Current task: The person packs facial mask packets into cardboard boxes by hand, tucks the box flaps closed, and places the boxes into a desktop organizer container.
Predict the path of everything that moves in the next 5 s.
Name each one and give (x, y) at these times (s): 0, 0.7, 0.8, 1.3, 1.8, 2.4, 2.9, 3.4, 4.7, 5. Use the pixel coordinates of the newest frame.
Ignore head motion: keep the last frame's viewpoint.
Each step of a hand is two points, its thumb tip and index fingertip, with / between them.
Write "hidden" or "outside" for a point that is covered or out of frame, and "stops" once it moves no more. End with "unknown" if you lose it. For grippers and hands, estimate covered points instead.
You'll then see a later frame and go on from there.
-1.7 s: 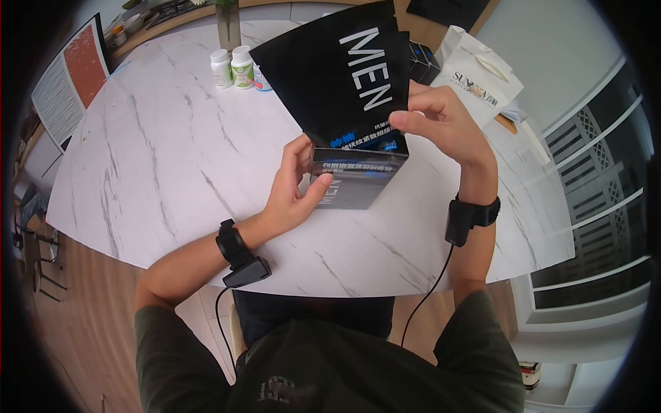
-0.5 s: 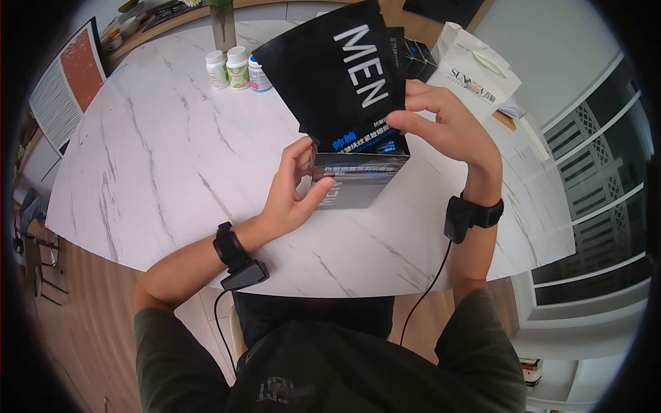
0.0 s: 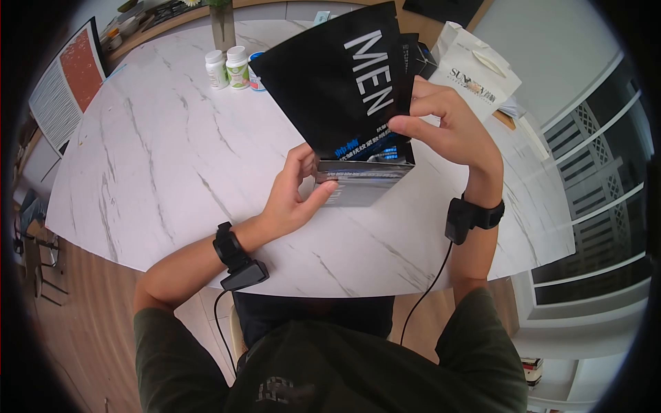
black MEN cardboard box: (358, 182) (353, 174) (352, 174) (352, 170) (357, 175) (358, 177) (359, 179) (359, 181) (378, 203) (390, 208)
bunch of black MEN mask packets: (339, 85) (348, 66) (351, 66) (337, 79) (351, 79) (365, 94) (369, 103) (379, 92) (378, 192) (392, 200)
left hand: (331, 187)/(320, 146) (329, 175)/(320, 148) (328, 175)/(318, 149) (327, 174)/(316, 146) (330, 179)/(323, 149) (330, 181)/(321, 151) (332, 185)/(322, 154) (332, 185)/(325, 154) (339, 221)/(342, 180) (348, 238)/(349, 201)
right hand: (394, 129)/(403, 127) (392, 105)/(402, 107) (392, 104)/(402, 108) (390, 127)/(397, 128) (390, 106)/(389, 101) (400, 128)/(391, 92) (407, 106)/(409, 72) (421, 94)/(427, 62) (393, 109)/(371, 91) (347, 142)/(344, 120)

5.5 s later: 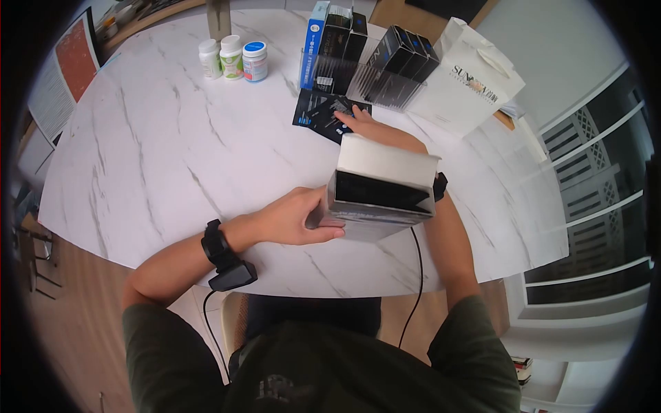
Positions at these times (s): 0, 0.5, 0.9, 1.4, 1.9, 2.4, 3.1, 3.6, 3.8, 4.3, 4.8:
black MEN cardboard box: (379, 201) (351, 181) (344, 177) (343, 178) (347, 178) (358, 187) (366, 173) (358, 165) (358, 167) stops
bunch of black MEN mask packets: (380, 192) (363, 147) (358, 139) (368, 141) (371, 140) hidden hidden hidden hidden hidden hidden
single black MEN mask packet: (339, 119) (379, 113) (429, 108) (458, 104) (467, 101) (451, 139) (384, 135) hidden hidden hidden hidden
left hand: (334, 235)/(337, 204) (334, 216)/(336, 190) (331, 212)/(334, 187) (327, 203)/(329, 161) (327, 196)/(327, 151) (330, 198)/(332, 156) (326, 188)/(323, 163) (324, 184)/(320, 158) (325, 187)/(320, 159) (324, 181)/(320, 152) (324, 180)/(321, 154)
right hand: (348, 153)/(342, 118) (375, 128)/(368, 118) (456, 85)/(454, 74) (490, 90)/(500, 64) (508, 70)/(519, 48) (444, 103)/(434, 69) (407, 152)/(392, 111) (404, 135)/(388, 79) (396, 136)/(379, 88) (387, 137)/(372, 95) (385, 128)/(357, 101)

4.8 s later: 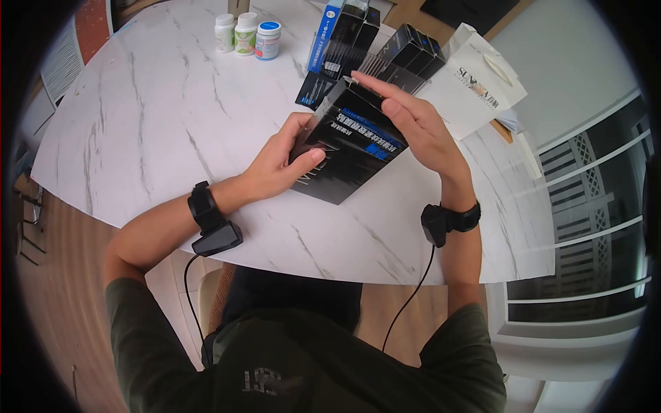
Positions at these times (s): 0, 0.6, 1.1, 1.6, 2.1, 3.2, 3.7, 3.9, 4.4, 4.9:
black MEN cardboard box: (351, 142) (358, 132) (415, 25) (382, 46) (382, 61) (383, 53) stops
pile of black mask packets: (314, 92) (314, 92) (314, 92) (314, 92) (314, 92) (314, 92) (314, 92) (314, 92) (314, 92) (346, 113)
left hand: (321, 152)/(320, 128) (317, 134)/(319, 105) (198, 331)/(201, 328) (209, 356)/(204, 343) (214, 337)/(224, 341) (206, 344)/(212, 347) (203, 352)/(211, 355) (203, 360)/(209, 360) (262, 296)/(282, 281) (309, 111)/(316, 106)
right hand: (387, 103)/(363, 76) (409, 105)/(389, 69) outside (411, 2)/outside (403, 23)/(410, 31) (453, 29)/(448, 30) (490, 39)/(482, 39) (500, 41)/(489, 41) (457, 59)/(450, 49) (354, 138)/(359, 95)

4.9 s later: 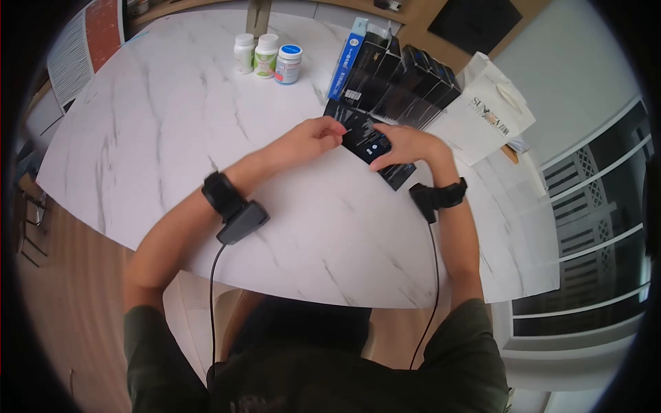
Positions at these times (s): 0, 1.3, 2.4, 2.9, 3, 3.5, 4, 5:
pile of black mask packets: (368, 142) (360, 142) (394, 167) stops
black MEN cardboard box: (380, 77) (380, 77) (380, 77) (380, 77) (380, 77) (380, 77) (381, 76) (341, 122)
left hand: (336, 142)/(341, 137) (322, 136)/(330, 122) (370, 387)/(384, 377) outside outside/(345, 408) outside (362, 175)/(368, 184) (355, 163)/(370, 142)
right hand: (376, 167)/(379, 124) (362, 167)/(346, 117) (451, 62)/(452, 55) (452, 62)/(452, 56) (445, 57)/(445, 52) (397, 50)/(396, 44) (389, 65)/(391, 55) (398, 139)/(404, 116)

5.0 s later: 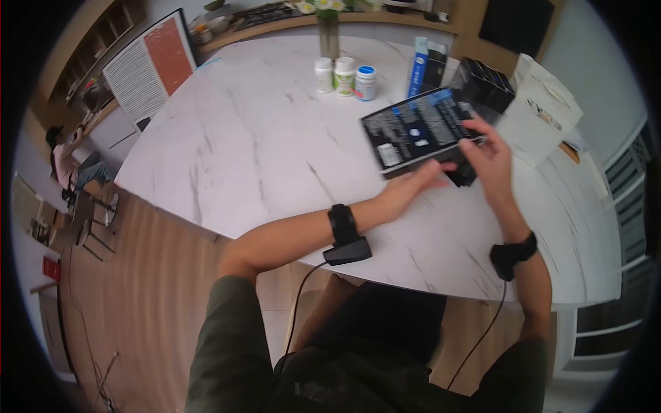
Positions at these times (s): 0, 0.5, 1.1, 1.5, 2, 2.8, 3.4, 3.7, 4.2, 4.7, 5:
black MEN cardboard box: (418, 131) (386, 127) (384, 127) (386, 131) (377, 128) (380, 132) (347, 111) (337, 105) (331, 117) (328, 132) (325, 132)
bunch of black mask packets: hidden hidden hidden (419, 193) (433, 184) (452, 177) (454, 144) (454, 148) (448, 149) (444, 151) (443, 152)
left hand: (434, 162)/(444, 146) (393, 142)/(400, 137) (389, 147)/(384, 136) (393, 156)/(384, 132) (377, 139)/(387, 135) (406, 159)/(405, 158) (374, 129)/(391, 149) (358, 117)/(383, 144) (342, 117)/(371, 145) (343, 127)/(375, 143) (344, 128)/(368, 134)
right hand: (465, 141)/(467, 122) (449, 160)/(439, 158) (446, 165)/(430, 162) (444, 167)/(426, 160) (454, 161)/(435, 154) (443, 171)/(434, 158) (474, 151)/(467, 147) (476, 151)/(472, 149) (477, 152)/(489, 141) (464, 158)/(474, 136) (444, 177)/(449, 152)

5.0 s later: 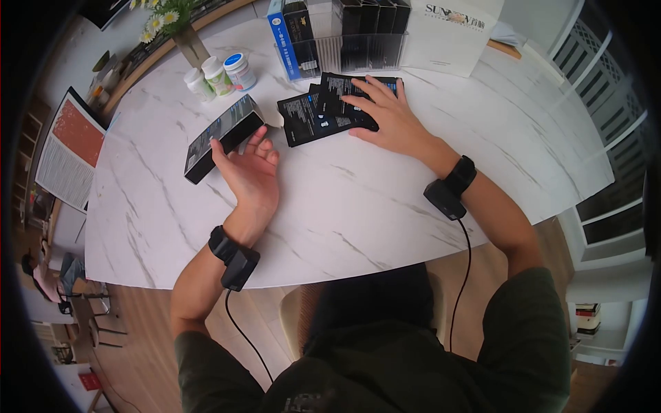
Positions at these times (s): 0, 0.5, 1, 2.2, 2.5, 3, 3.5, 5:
black MEN cardboard box: (351, 31) (351, 31) (351, 31) (351, 31) (351, 31) (351, 31) (351, 31) outside
pile of black mask packets: (367, 123) (367, 123) (367, 123) (339, 112) (340, 103) stops
left hand: (214, 140)/(247, 129) (241, 139)/(265, 136) (276, 137)/(287, 127) (295, 116)/(284, 88) (319, 132)/(285, 91) (313, 133)/(283, 91) (309, 135)/(288, 92) (305, 124)/(293, 95)
right hand: (355, 132)/(348, 102) (359, 123)/(354, 102) (357, 115)/(362, 86) (363, 123)/(359, 85) (362, 123)/(360, 88) (364, 118)/(362, 82) (350, 39)/(345, 7) outside

